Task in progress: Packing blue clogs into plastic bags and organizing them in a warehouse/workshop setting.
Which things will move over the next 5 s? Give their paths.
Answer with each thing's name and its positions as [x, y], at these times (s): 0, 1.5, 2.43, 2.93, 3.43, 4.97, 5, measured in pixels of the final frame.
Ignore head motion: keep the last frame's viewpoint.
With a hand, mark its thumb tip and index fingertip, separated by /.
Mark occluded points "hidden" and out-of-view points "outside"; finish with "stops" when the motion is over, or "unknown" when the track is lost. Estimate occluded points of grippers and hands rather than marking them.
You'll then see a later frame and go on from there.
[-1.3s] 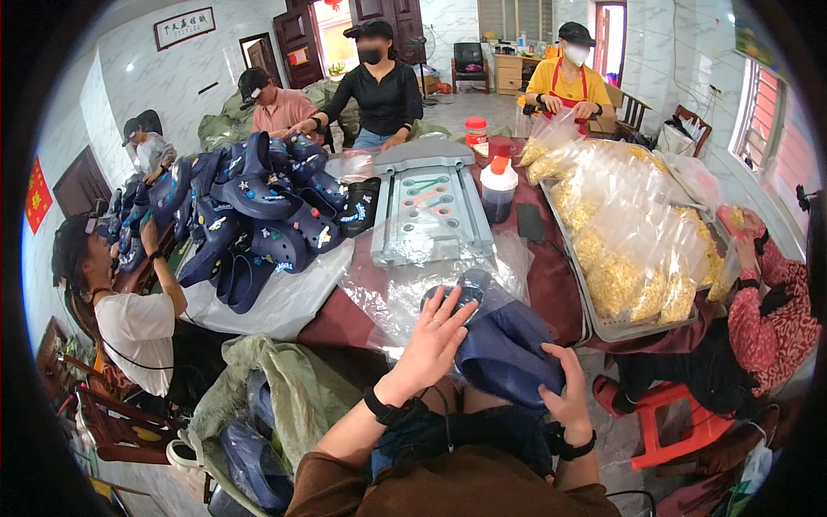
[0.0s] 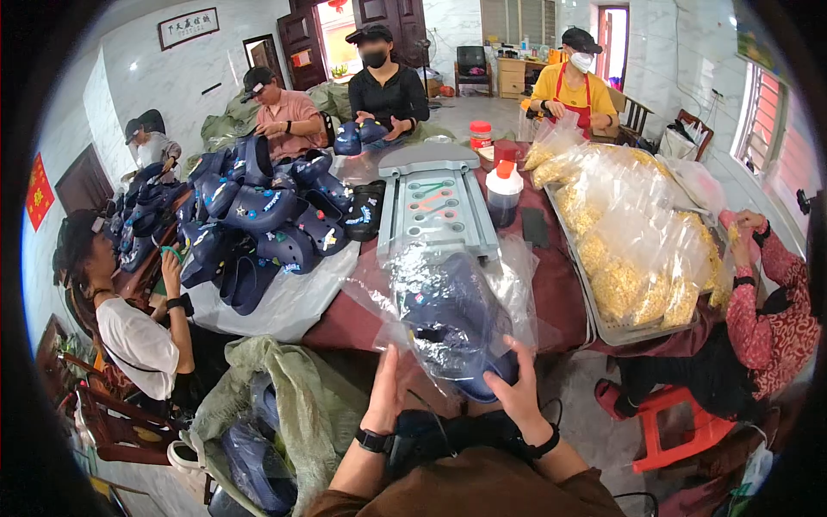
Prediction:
pair of navy clogs: [455, 323] [435, 324] [435, 312] [427, 312] [437, 307] stops
left hand: [390, 345]/[403, 336] [445, 404]/[399, 351] [435, 381]/[411, 364] [432, 376]/[400, 364] [451, 370]/[417, 357] [471, 383]/[414, 323] [474, 387]/[415, 324]
right hand: [488, 374]/[508, 340] [453, 393]/[466, 347] [460, 378]/[465, 346] [475, 376]/[488, 347] [474, 365]/[479, 340] [463, 373]/[475, 330] [465, 374]/[474, 331]

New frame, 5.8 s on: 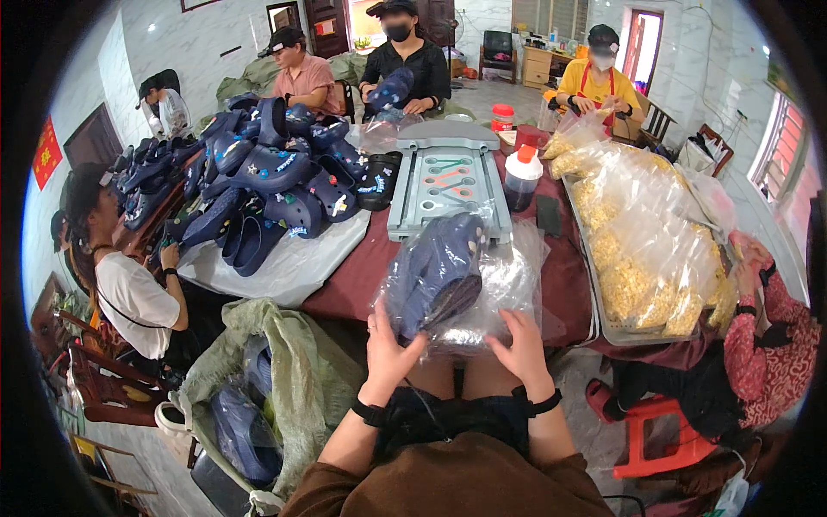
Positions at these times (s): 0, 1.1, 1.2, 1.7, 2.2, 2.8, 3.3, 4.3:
pair of navy clogs: [437, 274] [217, 410] [230, 405] [243, 390] stops
clear plastic bag: [434, 277] [217, 411] [230, 406] [241, 387] stops
navy clog with lettering and green charms: [295, 213] [295, 213] [295, 213] [295, 213] [295, 213] [295, 213] [294, 216] [397, 272]
left hand: [422, 335]/[380, 295] [216, 450]/[188, 416] [239, 446]/[213, 413] [285, 418]/[247, 382] [283, 364]/[268, 363] [342, 234]/[316, 222] [273, 195]/[250, 203] [380, 242]/[370, 247]

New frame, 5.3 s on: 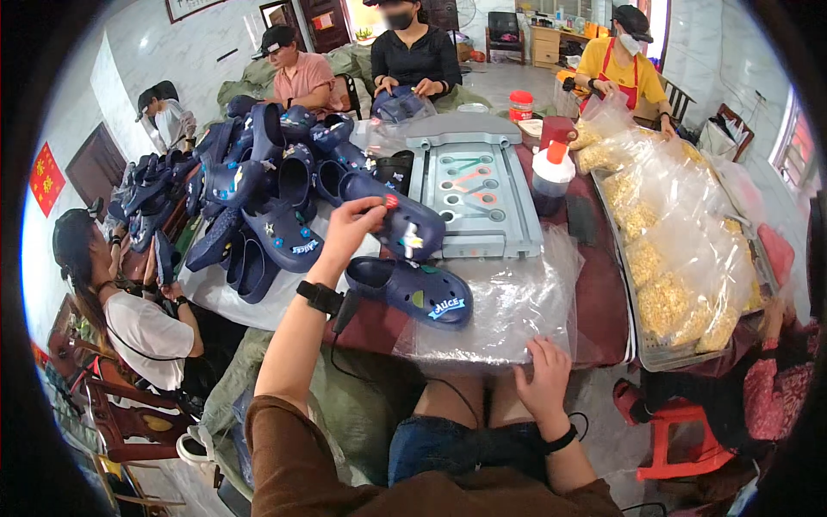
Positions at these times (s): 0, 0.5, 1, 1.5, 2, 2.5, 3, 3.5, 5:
navy clog with lettering and green charms: [413, 290] [413, 290] [529, 314] [566, 324] [536, 334] [507, 343] [480, 341] [415, 339] [466, 310]
navy clog with red and white charms: [394, 217] [390, 234] [480, 307] [492, 334] [483, 353] [471, 387] [481, 361] [489, 338] [515, 324]
left hand: [383, 208]/[384, 203] [413, 276]/[381, 224] [490, 305]/[464, 280] [496, 387]/[488, 359] [493, 412]/[492, 381] [495, 419]/[451, 350] [492, 440]/[463, 369] [400, 368]/[406, 356] [490, 369]/[487, 353]
right hand: [519, 369]/[531, 343] [517, 365]/[529, 340] [507, 375]/[540, 331] [569, 355]/[586, 328] [552, 370]/[525, 396] [534, 357]/[494, 370] [494, 377]/[495, 352] [489, 360]/[519, 323] [508, 372]/[534, 335]

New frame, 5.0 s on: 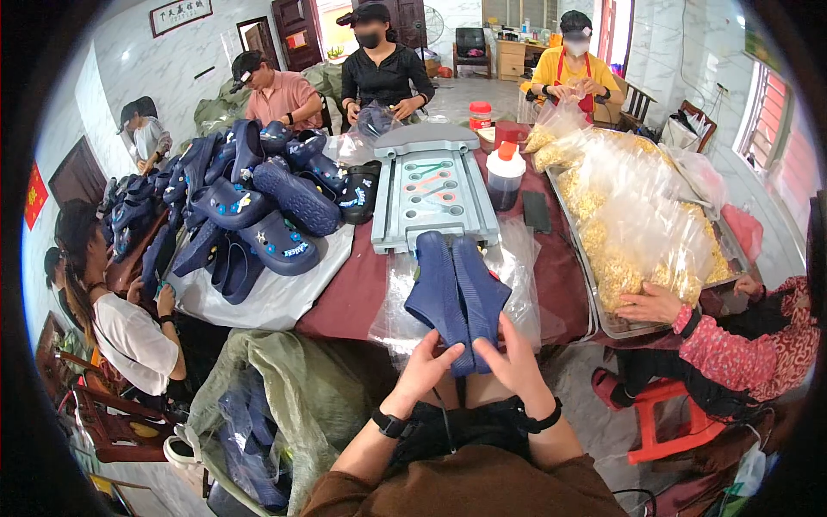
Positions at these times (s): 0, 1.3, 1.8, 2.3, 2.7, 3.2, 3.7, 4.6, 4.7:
navy clog with lettering and green charms: [437, 297] [519, 290] [523, 290] [526, 289] [525, 290] [528, 293] [559, 277] [510, 315] [510, 315]
navy clog with red and white charms: [479, 297] [552, 281] [555, 285] [557, 282] [557, 285] [557, 285] [596, 278] [551, 305] [551, 305]
clear plastic bag: [420, 310] [436, 307] [447, 321] [443, 329] [404, 320] [443, 260] [439, 273] [422, 287] [422, 288]
left hand: [461, 342]/[457, 330] [468, 366]/[476, 327] [449, 356]/[449, 320] [417, 328]/[425, 310] [361, 283]/[360, 263] [416, 268]/[415, 253] [439, 284]/[412, 256] [435, 331]/[442, 307] [432, 328]/[439, 306]
right hand: [477, 343]/[500, 312] [546, 335]/[570, 304] [552, 338]/[569, 308] [557, 338]/[574, 311] [553, 339]/[572, 312] [552, 341]/[570, 311] [584, 356]/[606, 317] [544, 374]/[583, 322] [545, 375]/[584, 322]

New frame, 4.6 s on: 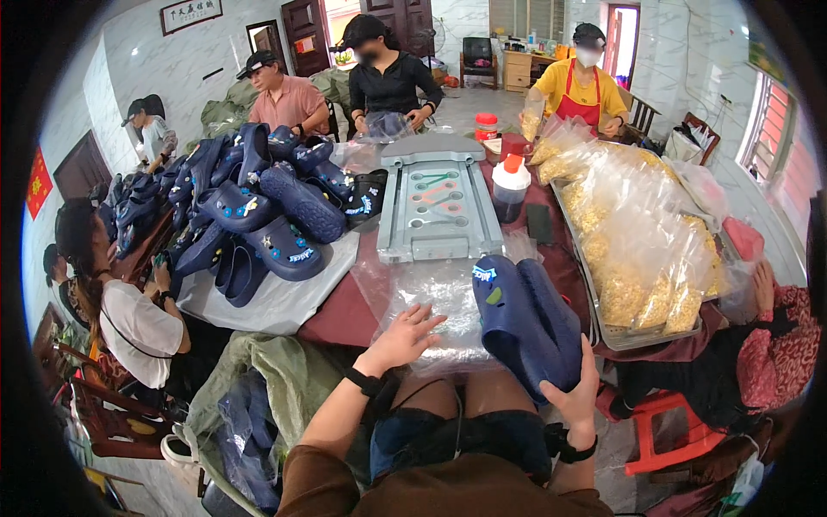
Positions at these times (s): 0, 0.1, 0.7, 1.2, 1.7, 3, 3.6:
navy clog with lettering and green charms: [512, 326] [512, 326] [478, 357] [491, 350] [487, 355] [477, 335] [442, 324]
navy clog with red and white charms: [552, 317] [552, 317] [517, 339] [526, 330] [519, 334] [519, 317] [484, 316]
clear plastic bag: [426, 297] [427, 298] [424, 266] [407, 261] [418, 279] [457, 273] [442, 292]
left hand: [437, 341]/[444, 316] [434, 337]/[441, 316] [415, 305]/[423, 286] [433, 329]/[450, 296] [447, 334]/[460, 296] [471, 344]/[486, 314] [461, 367]/[460, 330]
right hand: [543, 385]/[583, 334] [545, 386]/[584, 334] [534, 414]/[558, 345] [531, 404]/[565, 340] [516, 406]/[554, 340] [514, 389]/[552, 339] [472, 382]/[515, 329]

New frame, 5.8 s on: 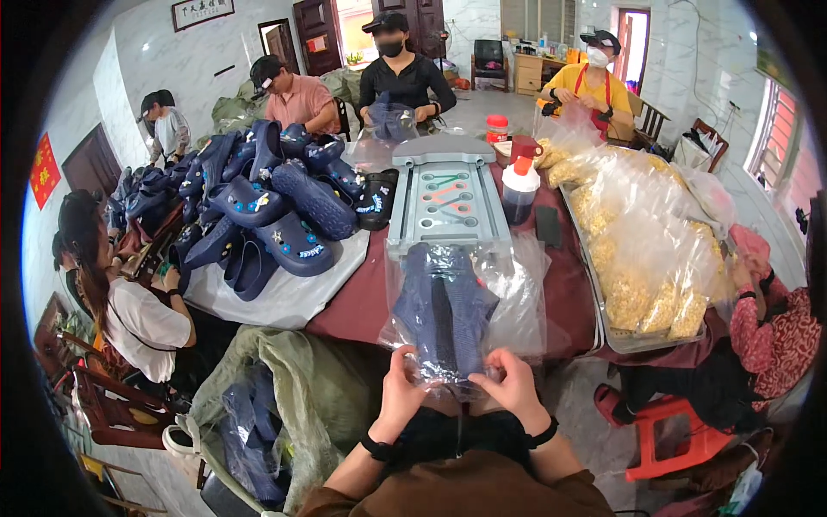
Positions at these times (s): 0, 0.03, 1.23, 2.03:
navy clog with lettering and green charms: [423, 310] [422, 310] [440, 297] [426, 293]
navy clog with red and white charms: [469, 310] [469, 310] [478, 294] [466, 293]
left hand: [440, 379]/[414, 349] [438, 378]/[414, 350] [436, 390]/[443, 367] [459, 352]/[445, 315]
right hand: [473, 376]/[492, 363] [472, 377]/[492, 365] [476, 360]/[508, 353] [487, 368]/[493, 352]

